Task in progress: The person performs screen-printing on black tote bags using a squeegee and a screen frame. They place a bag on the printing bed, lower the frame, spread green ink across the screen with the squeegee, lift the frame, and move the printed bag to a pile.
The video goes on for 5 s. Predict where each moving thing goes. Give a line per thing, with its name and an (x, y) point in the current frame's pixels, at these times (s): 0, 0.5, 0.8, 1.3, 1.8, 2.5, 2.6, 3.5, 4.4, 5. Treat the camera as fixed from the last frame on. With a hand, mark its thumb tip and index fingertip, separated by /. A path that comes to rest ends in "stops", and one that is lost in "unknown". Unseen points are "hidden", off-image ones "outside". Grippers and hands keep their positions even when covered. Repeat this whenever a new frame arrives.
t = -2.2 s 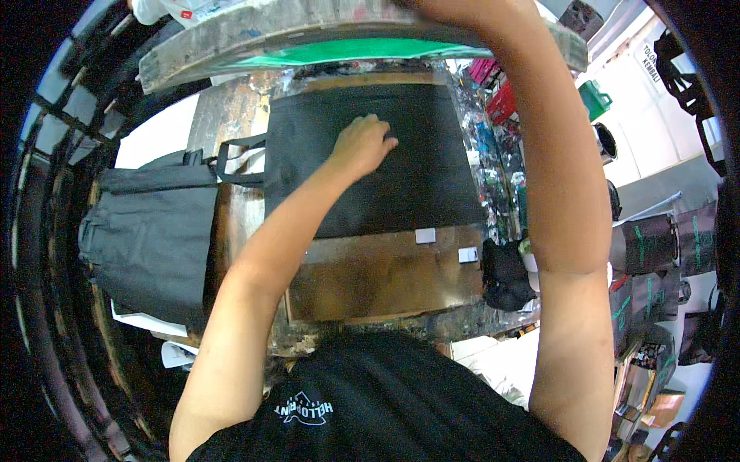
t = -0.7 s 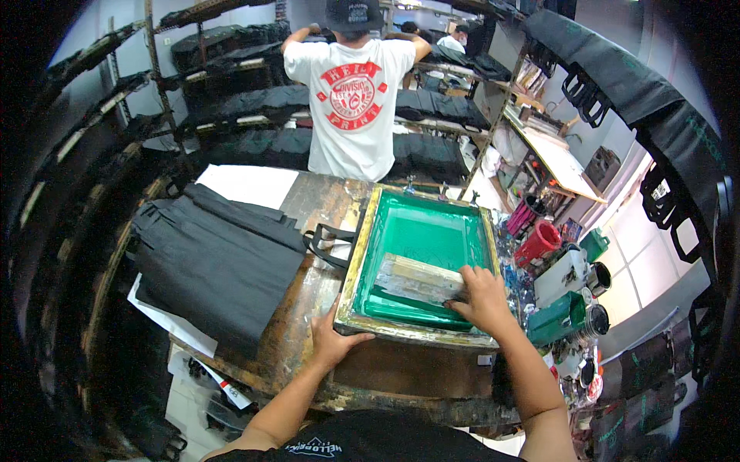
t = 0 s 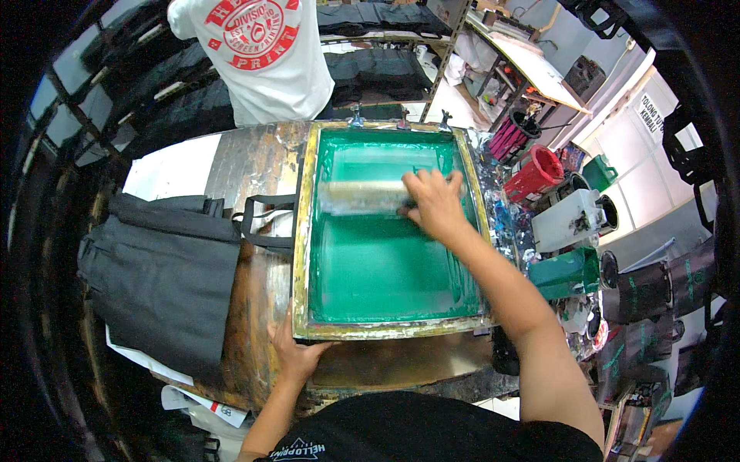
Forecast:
wooden screen frame with green mesh: (391, 234) (395, 232) (403, 231) (403, 231) (403, 231) (407, 237) (407, 237) (473, 200) (446, 181) (430, 174)
wooden squeegee: (376, 198) (381, 127) (382, 130) (385, 143) (388, 238) (385, 312) (386, 310) (432, 145) (432, 115) (423, 108)
black tote bag: (268, 223) (268, 223) (268, 223) (268, 223) (268, 223) (268, 223) (268, 223) (384, 246) (219, 206) (188, 222)
black tote bag: (164, 283) (164, 283) (164, 283) (164, 283) (164, 283) (164, 283) (164, 283) (164, 283) (164, 283) (157, 308)
left hand: (335, 343)/(294, 303) (330, 344)/(288, 305) (342, 282)/(299, 223) (376, 145)/(347, 137) (381, 247)/(348, 240) (340, 334)/(310, 299) (322, 332)/(293, 298) (311, 289)/(274, 258) (117, 219)/(120, 200) (224, 315)/(197, 307)
right hand: (407, 211)/(408, 184) (401, 141)/(403, 112) (401, 141)/(402, 114) (400, 154)/(400, 131) (415, 239)/(410, 227) (411, 319)/(415, 301) (409, 320)/(414, 302) (438, 147)/(484, 137) (450, 115)/(495, 118) (452, 107)/(499, 115)

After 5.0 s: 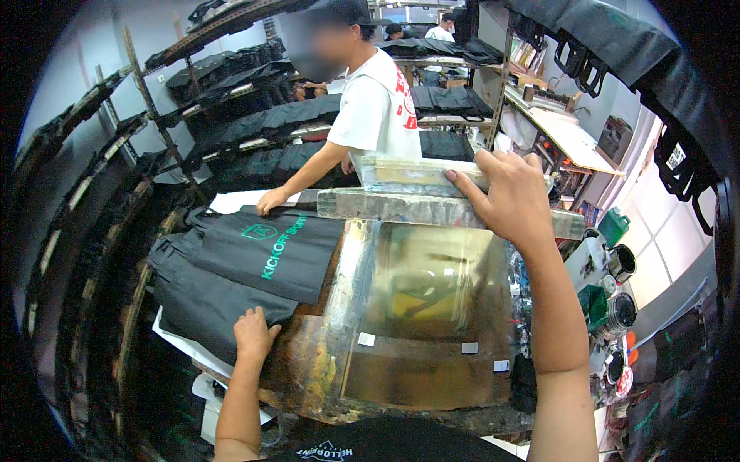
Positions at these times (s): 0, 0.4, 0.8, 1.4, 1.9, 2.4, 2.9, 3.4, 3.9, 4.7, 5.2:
wooden screen frame with green mesh: (439, 211) (447, 214) (447, 212) (451, 198) (451, 201) (444, 195) (443, 196) (444, 197) (436, 257) (430, 280) (431, 279)
wooden squeegee: (439, 177) (442, 181) (442, 179) (439, 160) (401, 165) (430, 167) (437, 168) (436, 170) (433, 273) (431, 320) (428, 323)
black tote bag: (220, 310) (224, 279) (315, 298) (412, 292) (430, 284) (430, 283) (432, 280) (432, 279) (337, 261) stops
left hand: (280, 329)/(258, 316) (268, 309)/(259, 309) (403, 301)/(391, 300) (441, 340)/(431, 312) (455, 328)/(453, 299) (454, 332)/(452, 302) (431, 310)/(412, 276) (438, 348)/(429, 311) (377, 303)/(353, 270) (375, 367)/(344, 326) (377, 363)/(344, 320)
right hand: (453, 174)/(488, 178) (450, 179)/(481, 178) (448, 174)/(475, 163) (443, 155)/(475, 166) (446, 148)/(479, 161) (450, 149)/(483, 158) (448, 158)/(479, 157) (447, 160)/(485, 173) (447, 282)/(474, 263) (459, 336)/(456, 307) (455, 337)/(457, 309)

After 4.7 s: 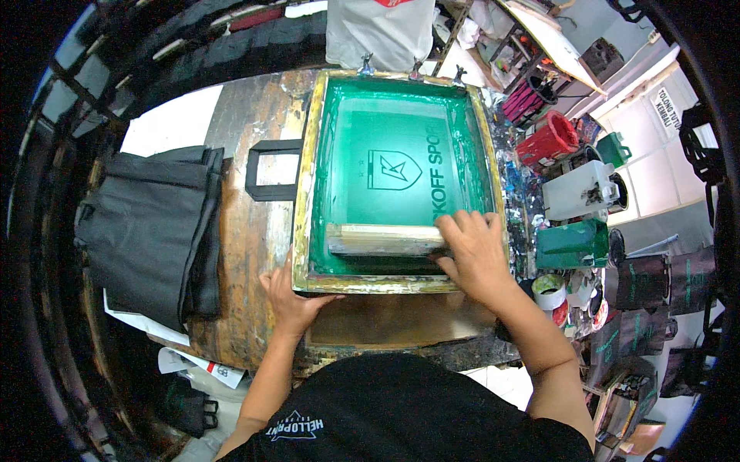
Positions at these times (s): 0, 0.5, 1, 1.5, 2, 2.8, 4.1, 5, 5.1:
wooden squeegee: (405, 240) (402, 244) (394, 162) (384, 90) (398, 77) (415, 110) (474, 175) (389, 80) (390, 84)
left hand: (340, 298)/(294, 252) (342, 295)/(293, 248) (336, 296)/(291, 252) (336, 297)/(293, 256) (334, 218)/(302, 174) (343, 296)/(286, 234) (350, 290)/(300, 235) (321, 292)/(283, 242) (314, 285)/(281, 233)
right hand: (441, 260)/(439, 226) (437, 262)/(440, 229) (429, 177)/(428, 148) (411, 106)/(408, 75) (424, 86)/(420, 62) (436, 137)/(450, 115) (471, 208)/(493, 192) (420, 99)/(420, 78) (423, 102)/(417, 78)

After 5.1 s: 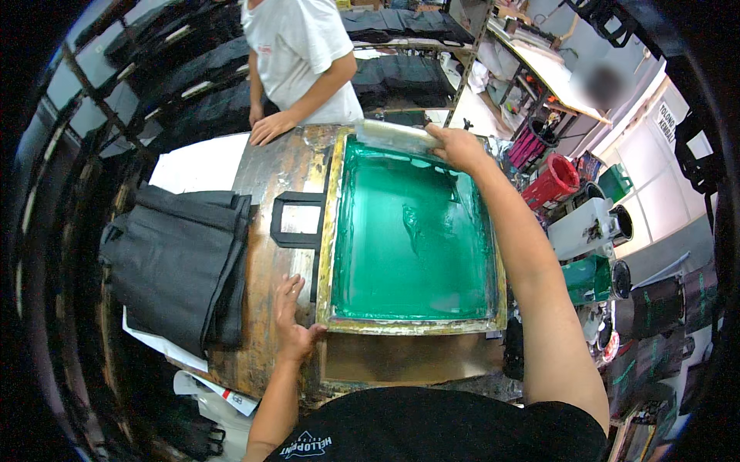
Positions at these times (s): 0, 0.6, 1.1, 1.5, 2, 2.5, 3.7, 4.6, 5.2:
wooden screen frame with green mesh: (410, 233) (410, 233) (410, 233) (410, 233) (410, 233) (410, 233) (415, 228) (418, 141) (417, 131)
wooden squeegee: (405, 139) (409, 140) (418, 143) (420, 205) (415, 289) (414, 308) (417, 298) (427, 96) (449, 94)
black tote bag: (297, 221) (297, 221) (297, 221) (297, 221) (297, 221) (297, 221) (297, 221) (409, 229) (251, 218)
left hand: (332, 324)/(303, 276) (398, 150)/(385, 112) (409, 141)/(382, 132) (408, 208)/(379, 198) (404, 297)/(373, 288) (388, 333)/(371, 300) (342, 323)/(309, 284) (328, 279)/(306, 246) (141, 223)/(143, 214)
right hand: (436, 155)/(430, 132) (435, 150)/(428, 131) (446, 156)/(446, 137) (455, 222)/(455, 202) (459, 290)/(456, 282) (443, 325)/(449, 306) (453, 312)/(463, 287) (493, 94)/(516, 99) (499, 85)/(525, 108)

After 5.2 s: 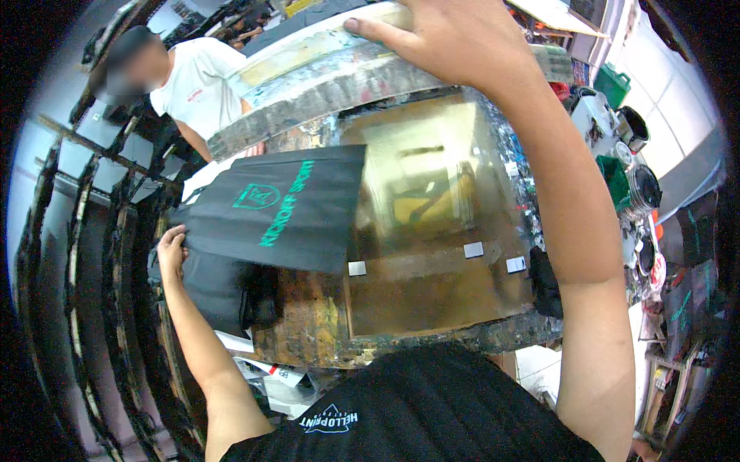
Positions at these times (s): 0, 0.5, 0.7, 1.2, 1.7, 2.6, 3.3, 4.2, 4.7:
wooden screen frame with green mesh: (370, 87) (360, 84) (352, 85) (360, 82) (353, 88) (361, 86) (373, 85) (385, 91) (370, 101)
wooden squeegee: (330, 46) (327, 43) (334, 39) (334, 38) (333, 47) (335, 45) (323, 55) (295, 73) (331, 77)
black tote bag: (275, 210) (229, 230) (229, 230) (229, 230) (229, 230) (229, 230) hidden hidden hidden
black tote bag: (220, 295) (220, 295) (220, 295) (218, 259) (220, 261) (211, 260) (386, 199) (417, 186) (299, 193)
left hand: (178, 238)/(178, 231) (350, 250)/(340, 246) (339, 255)/(332, 253) (262, 271)/(237, 265) (249, 277)/(248, 278) (236, 253)/(232, 257) (452, 214)/(440, 193) (461, 234)/(447, 200) (340, 193)/(309, 175)
right hand: (354, 18)/(418, 23) (373, 20)/(418, 2) (375, 16)/(424, 2) (378, 18)/(424, 2) (374, 25)/(422, 10) (368, 22)/(418, 7) (355, 17)/(410, 21) (348, 17)/(394, 6) (367, 39)/(412, 23)

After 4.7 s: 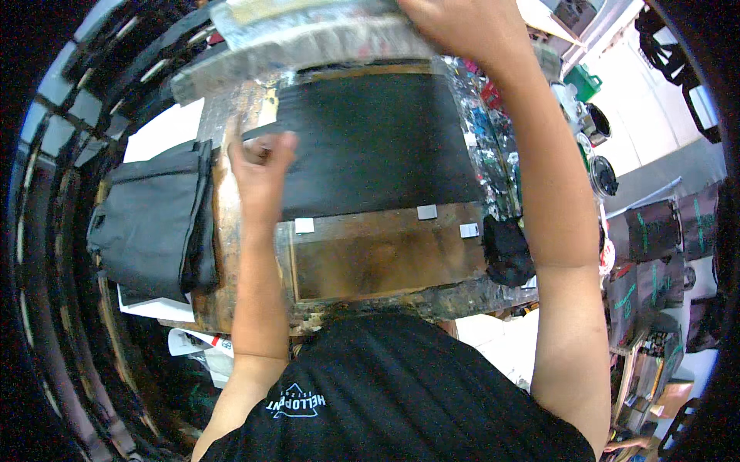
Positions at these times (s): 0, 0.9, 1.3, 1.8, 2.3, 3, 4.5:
wooden screen frame with green mesh: (347, 49) (371, 142) (369, 152) (371, 148) (370, 147) (370, 147) (369, 133)
wooden squeegee: (318, 14) (371, 191) (361, 98) (353, 59) (356, 61) (364, 115) (365, 183)
left hand: (298, 139)/(264, 122) (324, 250)/(277, 211) (322, 256)/(276, 215) (320, 253)/(278, 214) (353, 66)/(325, 55) (361, 121)/(324, 117) (311, 232)/(245, 189)
right hand: outside (419, 205)/(416, 170) (402, 112)/(398, 80) (389, 66)/(385, 41) (382, 72)/(383, 50) (399, 126)/(396, 101) (414, 190)/(411, 157)

